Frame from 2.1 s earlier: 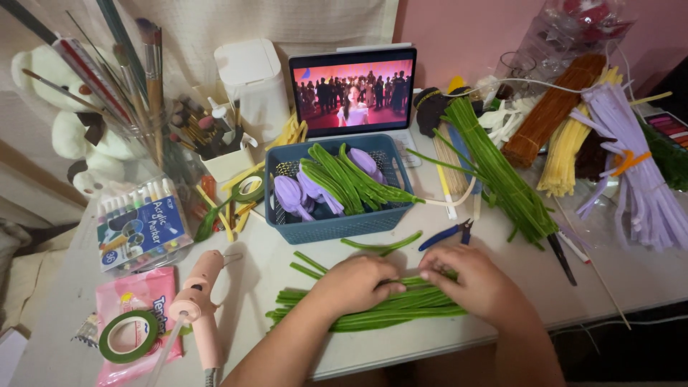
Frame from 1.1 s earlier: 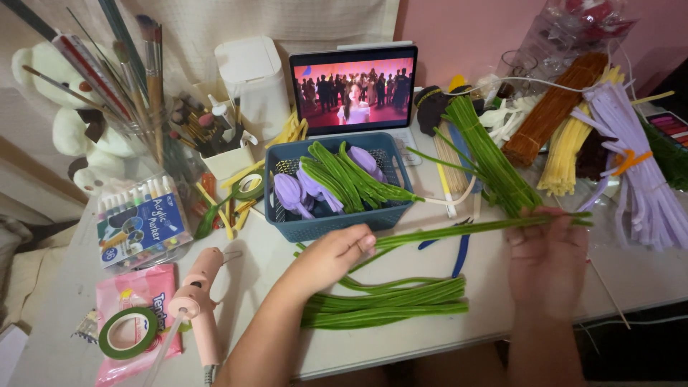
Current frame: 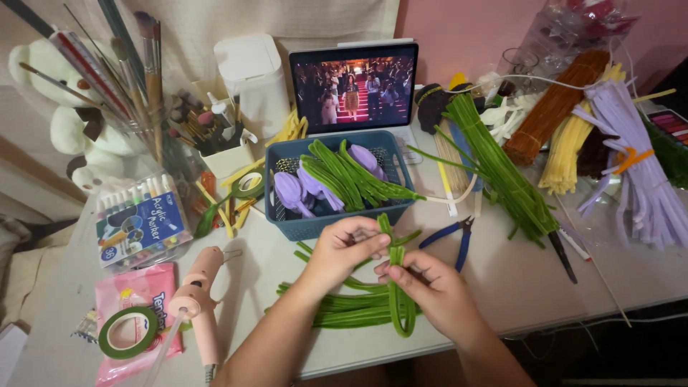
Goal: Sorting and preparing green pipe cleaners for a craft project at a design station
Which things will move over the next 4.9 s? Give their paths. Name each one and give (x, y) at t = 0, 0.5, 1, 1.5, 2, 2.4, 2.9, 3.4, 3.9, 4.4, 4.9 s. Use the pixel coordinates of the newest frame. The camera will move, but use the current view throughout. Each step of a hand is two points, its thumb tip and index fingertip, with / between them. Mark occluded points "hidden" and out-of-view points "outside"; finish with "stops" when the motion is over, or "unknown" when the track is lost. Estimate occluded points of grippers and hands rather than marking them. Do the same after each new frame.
small bunch of green pipe cleaners: (399, 288) (394, 281) (398, 274) (402, 277) (403, 279) (407, 280) (406, 280) (405, 279) (384, 251) (346, 242) (350, 246)
left hand: (386, 241)/(384, 236) (387, 245)/(384, 236) (392, 246)/(388, 238) (395, 249)/(394, 239) (395, 249)/(398, 240) (395, 251)/(394, 241) (394, 249)/(391, 241) (395, 250)/(400, 245) (385, 246)/(382, 235) (325, 212)/(322, 205) (331, 212)/(330, 208)
right hand: (393, 270)/(389, 276) (393, 277)/(388, 276) (402, 260)/(405, 257) (406, 258)/(411, 249) (405, 255)/(408, 247) (407, 255)/(413, 244) (403, 255)/(407, 248) (406, 254)/(405, 249) (392, 255)/(379, 243) (369, 278)/(366, 286) (362, 287)/(366, 281)

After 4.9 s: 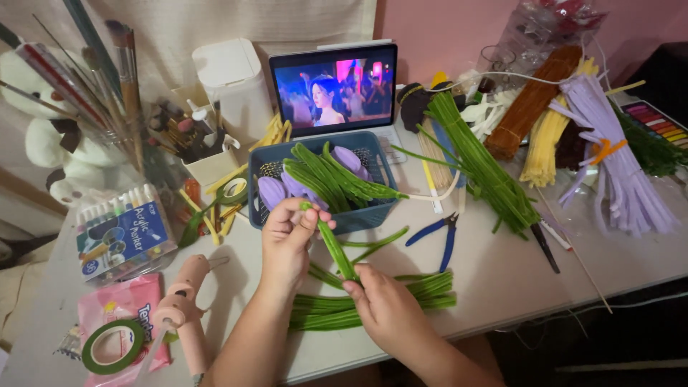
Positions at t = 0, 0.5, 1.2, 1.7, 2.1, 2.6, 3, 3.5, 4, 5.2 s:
small bunch of green pipe cleaners: (334, 247) (334, 246) (330, 244) (329, 237) (341, 230) (381, 233) (386, 256) (382, 259) (373, 276) (381, 299)
left hand: (314, 214)/(312, 210) (308, 211)/(307, 207) (300, 207)/(299, 203) (296, 206)/(296, 202) (302, 207)/(301, 204) (343, 227)/(341, 219) (389, 259)/(393, 245) (389, 264)/(390, 248) (368, 249)/(375, 251) (387, 257)/(380, 262)
right hand: (348, 287)/(353, 281) (353, 284)/(353, 288) (356, 287)/(351, 286) (369, 277)/(364, 281) (387, 261)/(376, 269) (440, 225)/(433, 239) (404, 259)/(406, 261) (397, 256)/(403, 249) (395, 261)/(399, 260) (395, 254)/(392, 251)

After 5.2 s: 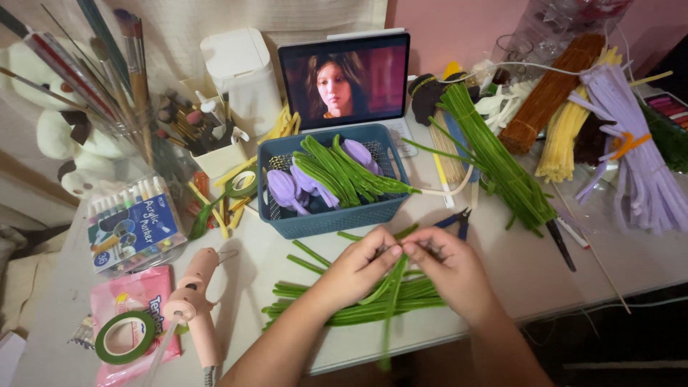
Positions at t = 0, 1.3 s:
small bunch of green pipe cleaners: (392, 296) (378, 233)
left hand: (399, 253)/(392, 258) (398, 270)/(390, 265)
right hand: (407, 250)/(404, 247) (422, 262)/(422, 269)

